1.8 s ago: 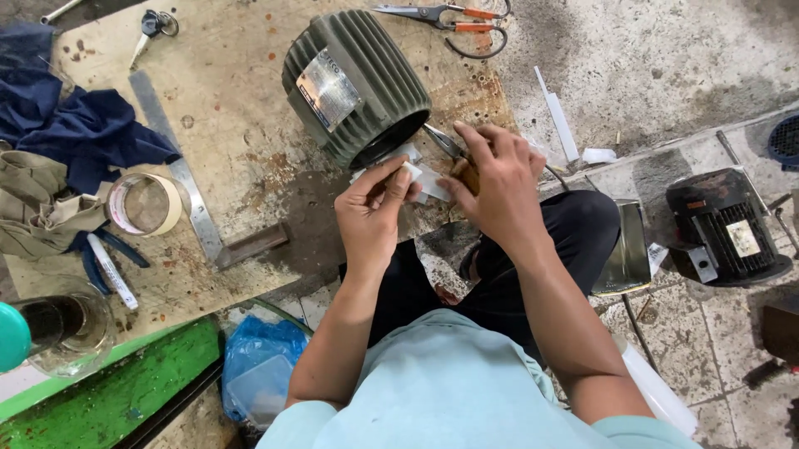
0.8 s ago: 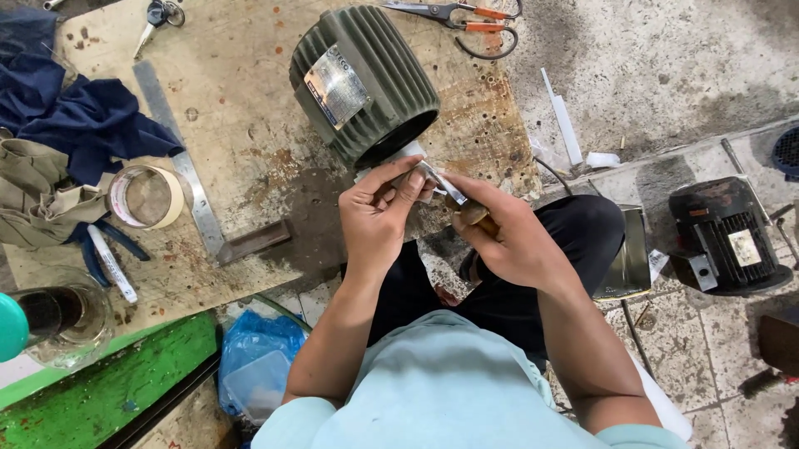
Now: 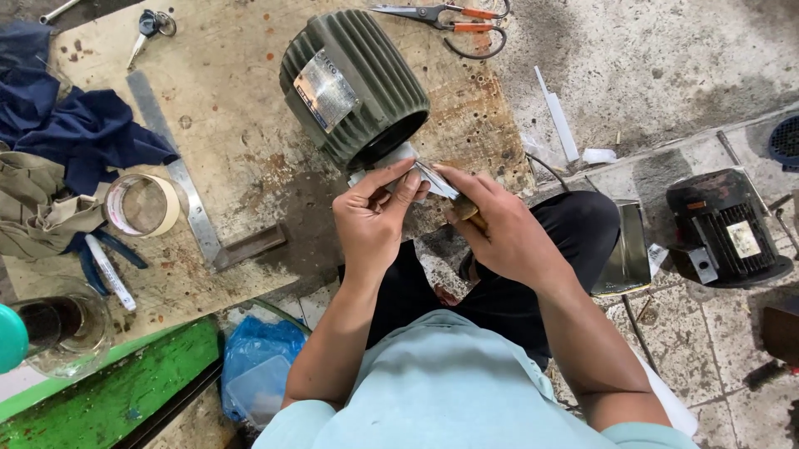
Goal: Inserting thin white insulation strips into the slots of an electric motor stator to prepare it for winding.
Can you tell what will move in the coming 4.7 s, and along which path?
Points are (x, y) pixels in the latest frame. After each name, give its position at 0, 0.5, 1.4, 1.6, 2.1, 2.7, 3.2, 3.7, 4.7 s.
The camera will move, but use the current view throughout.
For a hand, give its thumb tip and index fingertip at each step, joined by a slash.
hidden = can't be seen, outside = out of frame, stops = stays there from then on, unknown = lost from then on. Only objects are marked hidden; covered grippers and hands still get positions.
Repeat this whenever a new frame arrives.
yellow-handled needle-nose pliers: (461, 203) (460, 204) (470, 174) (471, 181) (464, 187) (462, 199) (459, 196) (455, 205) (477, 179)
white insulation strip: (428, 178) (430, 181) (426, 186) (428, 184) (426, 184) (426, 181) (414, 181) (415, 180) (407, 177)
left hand: (421, 177)/(415, 160) (422, 176)/(413, 154) (420, 182)/(423, 170) (422, 179)/(426, 170) (421, 181)/(428, 168) (434, 188)/(428, 178) (402, 180)/(403, 163) (411, 187)/(406, 171) (413, 183)/(406, 168)
right hand: (443, 214)/(435, 165) (437, 207)/(435, 172) (435, 186)/(432, 190) (432, 183)/(432, 184) (434, 177)/(434, 179) (444, 187)/(448, 193) (445, 209)/(435, 190) (437, 218)/(433, 182) (445, 192)/(443, 180)

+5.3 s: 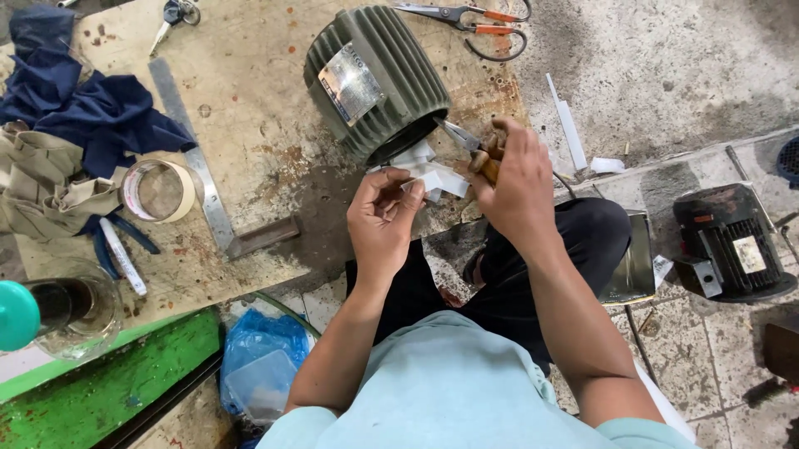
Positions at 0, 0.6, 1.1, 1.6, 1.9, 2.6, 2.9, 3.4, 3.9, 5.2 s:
white insulation strip: (413, 185) (442, 190) (444, 174) (440, 173) (443, 179) (426, 166) (428, 176) (433, 168) (449, 182) (424, 159)
left hand: (421, 186)/(410, 176) (441, 198)/(440, 180) (442, 183)/(436, 163) (433, 186)/(432, 171) (437, 182)/(437, 170) (425, 174)/(406, 156) (429, 179)/(428, 162) (434, 178)/(431, 161) (436, 186)/(440, 174) (370, 181)/(354, 165)
right hand: (479, 175)/(491, 129) (451, 198)/(444, 193) (449, 170)/(449, 163) (444, 167)/(439, 156) (456, 167)/(439, 161) (451, 160)/(443, 157) (441, 171)/(440, 162) (440, 172)/(440, 163) (461, 178)/(441, 172) (420, 167)/(421, 154)

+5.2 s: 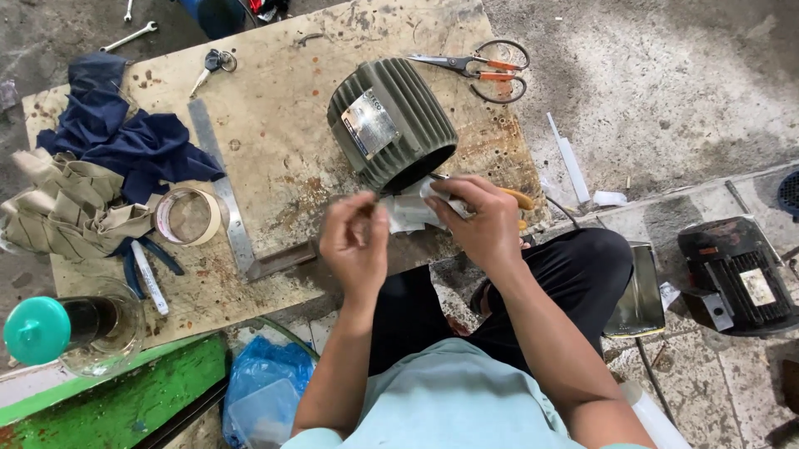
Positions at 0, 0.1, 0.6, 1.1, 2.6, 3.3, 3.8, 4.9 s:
yellow-handled needle-nose pliers: (487, 195) (487, 195) (487, 195) (487, 195) (487, 195) (487, 195) (487, 195) (496, 232)
left hand: (382, 209)/(368, 194) (371, 197)/(336, 165) (440, 163)/(397, 39) (430, 150)/(380, 48) (437, 153)/(398, 54) (435, 157)/(398, 56) (442, 153)/(424, 103) (442, 220)/(436, 198)
right hand: (428, 197)/(429, 185) (420, 186)/(421, 177) (407, 182)/(418, 177) (406, 174)/(416, 153) (406, 180)/(417, 174) (415, 181)/(415, 170) (451, 198)/(455, 187) (471, 228)/(463, 222)

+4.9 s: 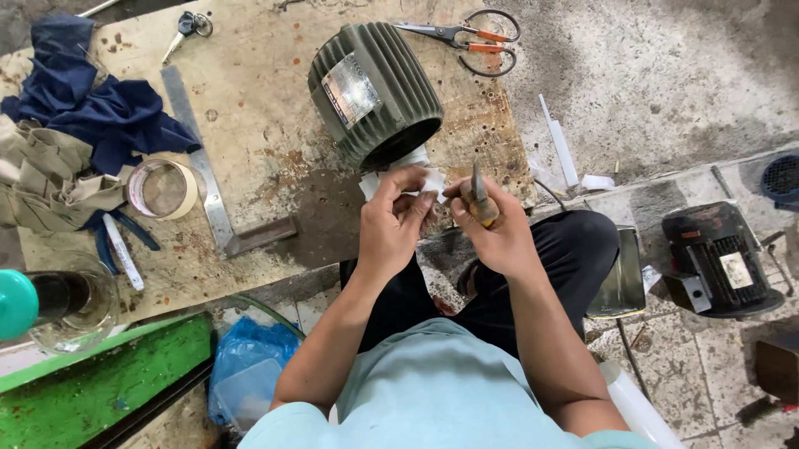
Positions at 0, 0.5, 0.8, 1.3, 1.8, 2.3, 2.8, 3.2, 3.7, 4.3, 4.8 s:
yellow-handled needle-nose pliers: (481, 202) (485, 202) (476, 202) (483, 192) (466, 204) (477, 209) (471, 209) (493, 193) (502, 192) (488, 203) (474, 205)
white insulation strip: (433, 185) (440, 200) (441, 187) (445, 186) (440, 177) (446, 184) (442, 184) (437, 180) (454, 191) (448, 195) (448, 192)
left hand: (426, 191)/(421, 169) (430, 194)/(437, 185) (433, 193)/(437, 181) (441, 194)/(441, 178) (434, 180)/(439, 179) (442, 186)/(441, 170) (438, 188)/(433, 172) (442, 186)/(423, 170) (445, 198)/(448, 184) (442, 197)/(444, 186) (442, 198)/(440, 183)
right hand: (456, 199)/(448, 193) (445, 195)/(457, 212) (448, 185)/(447, 192) (452, 183)/(459, 191) (449, 199)/(450, 189) (457, 221)/(444, 187) (451, 210)/(449, 186) (457, 199)/(458, 185) (461, 184)/(471, 208) (452, 189)/(456, 197) (456, 189)/(452, 186)

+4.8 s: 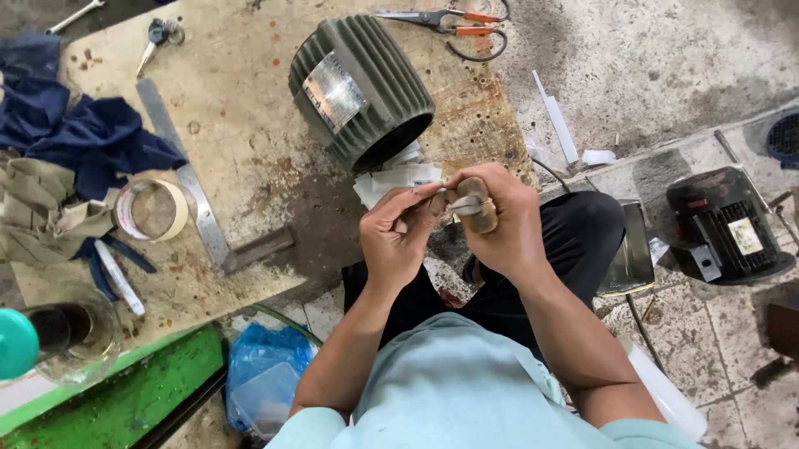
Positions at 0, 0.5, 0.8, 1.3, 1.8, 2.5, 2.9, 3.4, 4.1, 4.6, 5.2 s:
yellow-handled needle-nose pliers: (473, 206) (467, 213) (468, 201) (467, 206) (504, 142) (483, 136) stops
white insulation strip: (444, 193) (434, 195) (427, 184) (431, 180) (423, 179) (452, 193) (445, 181) (438, 184) (440, 179) (432, 179) (429, 182)
left hand: (439, 200)/(436, 184) (428, 194)/(431, 193) (413, 184)/(418, 171) (427, 186)/(420, 166) (418, 185)/(417, 163) (442, 198)/(446, 183) (444, 191)/(442, 178) (431, 194)/(429, 179) (435, 183)/(434, 168) (434, 194)/(427, 182) (423, 196)/(415, 175)
right hand: (453, 190)/(448, 187) (444, 204)/(439, 199) (447, 215)/(444, 186) (447, 219)/(442, 181) (494, 173)/(507, 125) (454, 190)/(455, 179) (454, 182)/(455, 174) (459, 185)/(448, 175) (443, 175)/(442, 168) (439, 186)/(442, 176) (444, 185)/(445, 168)

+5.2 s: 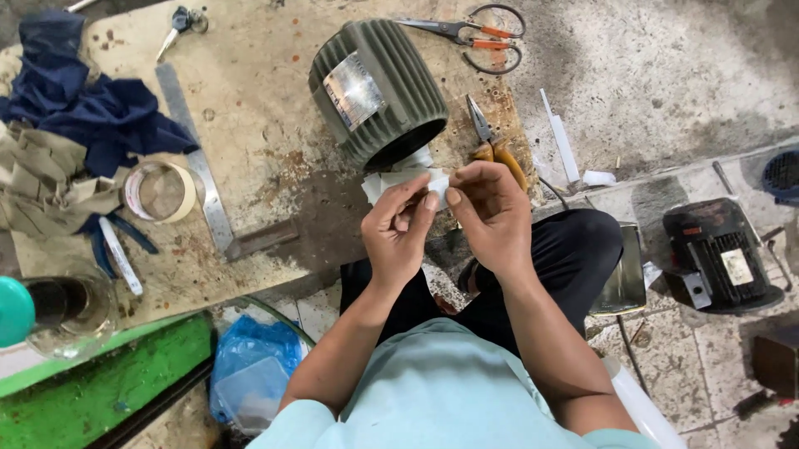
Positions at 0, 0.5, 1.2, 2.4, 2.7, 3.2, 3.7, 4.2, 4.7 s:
left hand: (432, 199)/(425, 178) (429, 196)/(430, 177) (393, 154)/(304, 104) (371, 160)/(308, 96) (370, 158)/(307, 96) (374, 153)/(311, 90) (375, 156)/(313, 91) (375, 155)/(313, 92) (400, 194)/(375, 165)
right hand: (453, 189)/(455, 173) (436, 204)/(432, 189) (409, 135)/(411, 138) (401, 138)/(413, 137) (396, 144)/(409, 139) (396, 141)/(413, 142) (400, 135)/(408, 136) (403, 143)/(409, 139) (420, 186)/(426, 180)

